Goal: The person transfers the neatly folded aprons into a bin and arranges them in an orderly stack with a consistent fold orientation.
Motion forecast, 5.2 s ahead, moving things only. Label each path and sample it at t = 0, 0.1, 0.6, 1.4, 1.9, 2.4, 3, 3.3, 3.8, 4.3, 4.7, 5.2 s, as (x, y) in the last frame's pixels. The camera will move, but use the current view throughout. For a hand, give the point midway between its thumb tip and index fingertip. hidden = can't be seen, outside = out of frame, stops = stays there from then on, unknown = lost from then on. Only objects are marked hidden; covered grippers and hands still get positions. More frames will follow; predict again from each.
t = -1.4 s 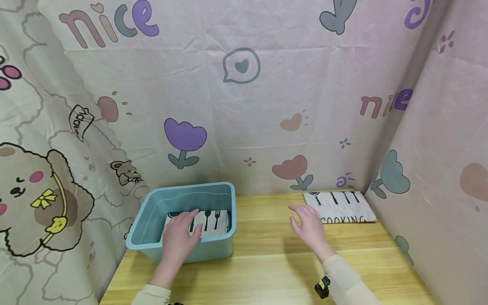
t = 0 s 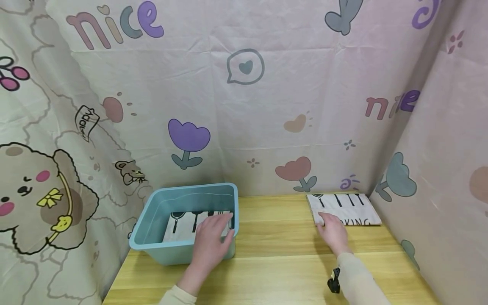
folded white apron with utensil print: (344, 209) (344, 209) (344, 209) (344, 210) (339, 214) (335, 219) (324, 229) (316, 233) (308, 238) (298, 241) stops
left hand: (228, 225) (231, 226) (245, 231) (258, 242) (262, 246) (261, 240) (258, 238) (257, 237) (257, 235) (253, 234) stops
right hand: (316, 220) (316, 220) (319, 221) (319, 227) (317, 233) (312, 240) (295, 248) (287, 252) (276, 257) (266, 263) (264, 262) (278, 250)

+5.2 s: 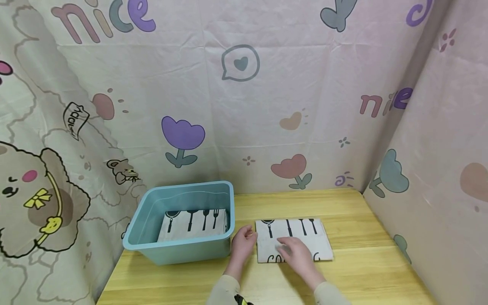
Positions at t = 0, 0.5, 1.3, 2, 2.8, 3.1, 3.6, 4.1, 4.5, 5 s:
left hand: (249, 232) (249, 232) (249, 231) (250, 232) (253, 237) (254, 238) (257, 237) (256, 239) (254, 237) (253, 236)
right hand: (274, 247) (294, 236) (317, 229) (324, 231) (324, 235) (323, 236) (322, 237) (321, 235) stops

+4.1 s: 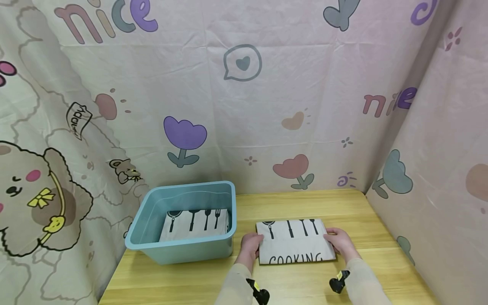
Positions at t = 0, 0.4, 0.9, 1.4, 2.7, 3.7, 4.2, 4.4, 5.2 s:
folded white apron with utensil print: (294, 241) (294, 241) (294, 239) (297, 233) (305, 218) (294, 208) (283, 205) (279, 205) (261, 207)
left hand: (258, 240) (256, 238) (255, 236) (256, 230) (261, 212) (248, 200) (236, 198) (231, 198) (213, 201)
right hand: (323, 236) (322, 236) (322, 233) (326, 226) (336, 213) (330, 202) (321, 201) (317, 200) (297, 200)

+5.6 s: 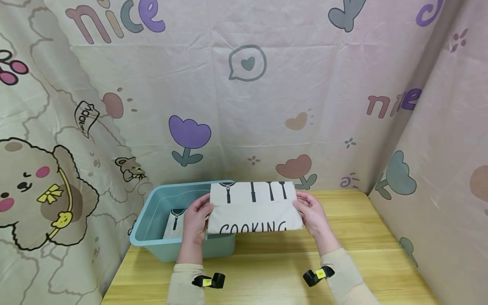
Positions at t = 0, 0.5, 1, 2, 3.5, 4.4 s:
folded white apron with utensil print: (254, 207) (243, 207) (232, 207) (212, 204) (191, 206) (190, 209)
left hand: (206, 200) (196, 201) (184, 201) (164, 200) (142, 201) (142, 205)
right hand: (290, 199) (280, 200) (268, 199) (248, 195) (226, 197) (222, 199)

